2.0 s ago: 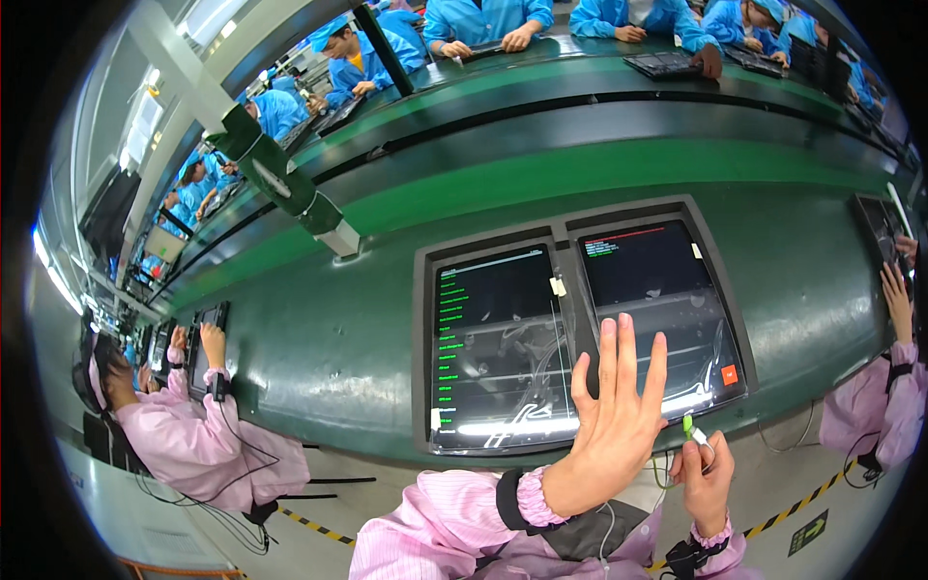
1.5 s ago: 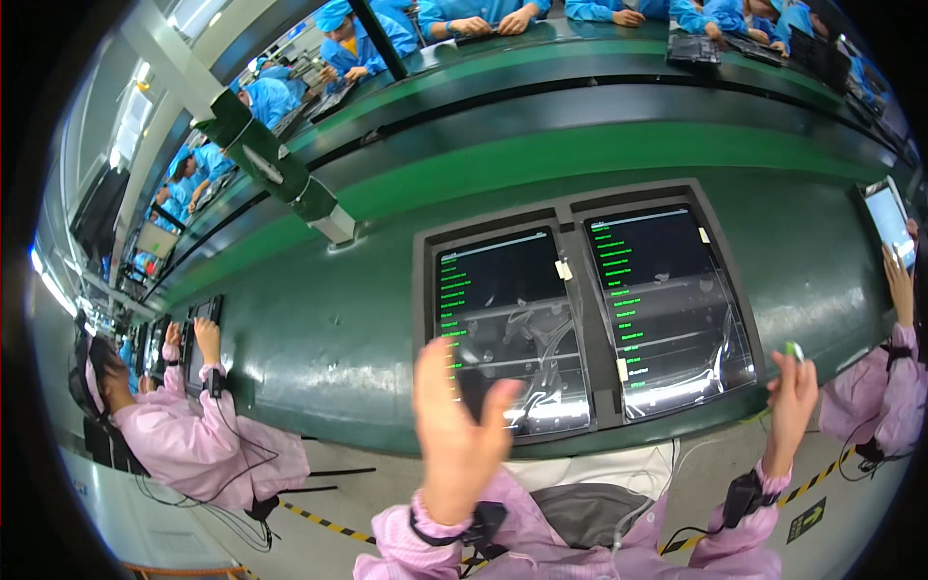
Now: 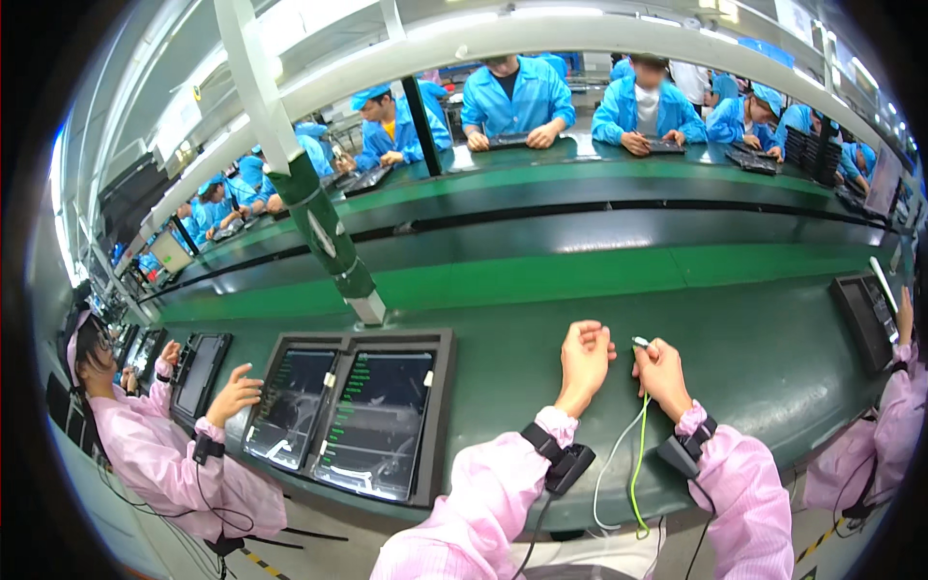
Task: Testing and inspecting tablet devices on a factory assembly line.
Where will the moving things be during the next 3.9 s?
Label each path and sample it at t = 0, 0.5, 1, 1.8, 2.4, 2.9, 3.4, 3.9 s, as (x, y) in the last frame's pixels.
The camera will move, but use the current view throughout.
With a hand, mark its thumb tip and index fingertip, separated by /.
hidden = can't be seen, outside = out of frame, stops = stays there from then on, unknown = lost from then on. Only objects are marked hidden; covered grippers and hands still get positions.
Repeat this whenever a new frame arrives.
green cable: (638, 464) (617, 467) stops
white earphone cable: (603, 471) (597, 454) stops
left hand: (607, 327)/(598, 324) (610, 357)/(606, 354) (606, 366)/(601, 360) stops
right hand: (636, 348)/(647, 361) (619, 370)/(630, 378) stops

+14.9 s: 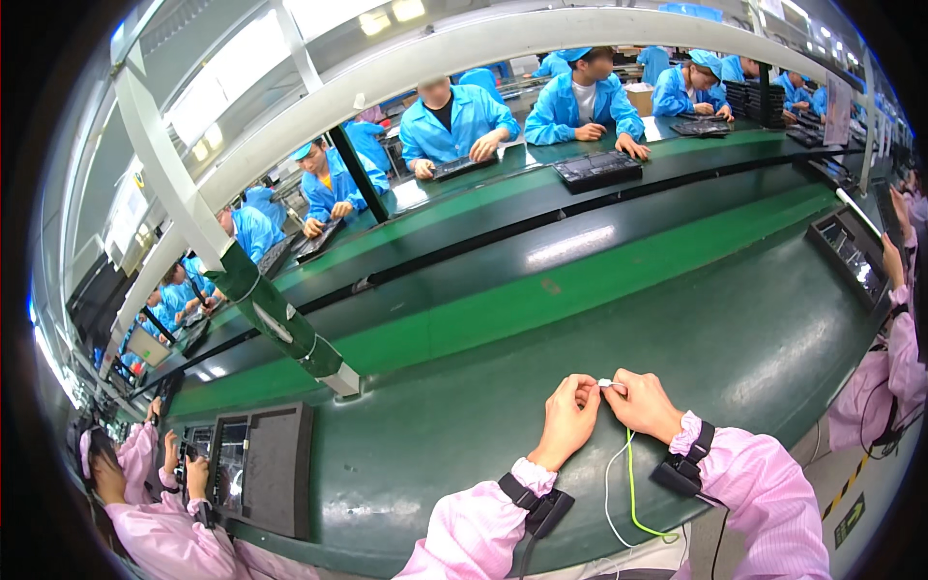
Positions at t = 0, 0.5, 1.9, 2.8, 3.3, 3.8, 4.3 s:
gray foam tray with tablets: (850, 257) (850, 257) (850, 257) (774, 290) (706, 376) (560, 453) (563, 453)
black tablet: hidden hidden (734, 308) (737, 304) (637, 392) (488, 472) (491, 469)
black tablet: hidden hidden (795, 269) (804, 265) (760, 357) (641, 439) (639, 440)
green cable: (632, 484) (632, 484) (630, 491) (718, 495) (761, 473) (716, 499) (714, 507)
white earphone cable: (606, 480) (606, 480) (601, 484) (680, 493) (706, 497) (675, 551) (670, 560)
left hand: (597, 386)/(592, 382) (596, 387)/(592, 382) (594, 386)/(589, 381) (712, 350)/(683, 324) (561, 434)/(541, 401) (470, 531)/(458, 503) (565, 560)/(560, 535)
right hand: (609, 389)/(620, 393) (609, 389)/(620, 393) (613, 390)/(625, 397) (762, 419)/(765, 443) (817, 412)/(809, 423) (746, 427)/(748, 453) (749, 430)/(746, 454)

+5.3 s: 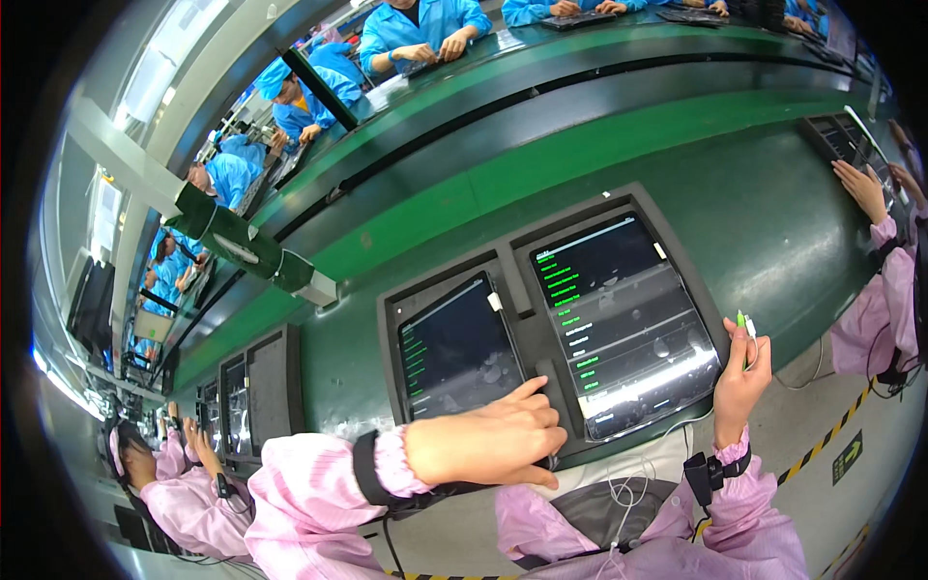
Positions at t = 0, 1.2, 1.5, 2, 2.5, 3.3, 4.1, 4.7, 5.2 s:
black tablet: (461, 355) (470, 402) (469, 401) (467, 401) (475, 397) (470, 383) stops
green cable: (710, 413) (545, 498) (543, 498) (558, 490) (527, 515) stops
white earphone cable: (652, 457) (545, 556) (542, 554) (549, 546) (576, 503) (628, 490) (634, 488) (626, 486) (623, 513)
left hand: (548, 482)/(543, 451) (432, 335)/(418, 301) unknown
right hand: (743, 329)/(738, 352) (514, 528)/(530, 530) (512, 524)/(528, 527) (503, 518)/(521, 523) (632, 462)/(617, 472) (663, 428)/(651, 442) (659, 426)/(645, 446) (632, 534)/(617, 517) (623, 525)/(606, 512)

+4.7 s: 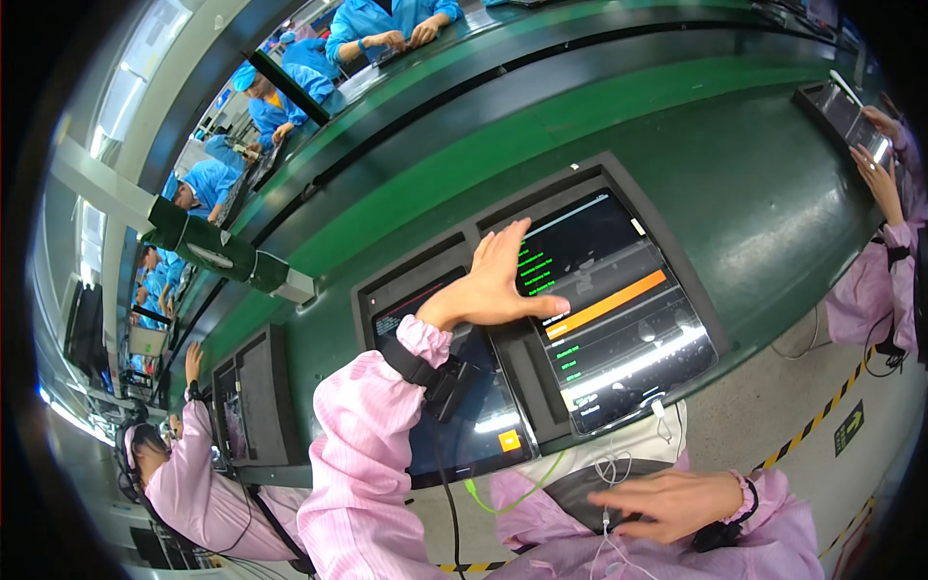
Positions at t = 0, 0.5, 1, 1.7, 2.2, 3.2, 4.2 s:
white earphone cable: (615, 471) (612, 499) (621, 496) (619, 470) (607, 470) stops
left hand: (558, 314)/(522, 222) (546, 423)/(553, 369) (575, 458)/(580, 419) (560, 402)/(553, 343) (560, 409)/(552, 347) (554, 405)/(539, 332) (605, 445)/(609, 401)
right hand: (623, 521)/(606, 504) (613, 512)/(593, 500) (624, 508)/(607, 485) (678, 412)/(681, 408) (654, 419)/(659, 418) (655, 425)/(661, 426) (658, 421)/(661, 431)

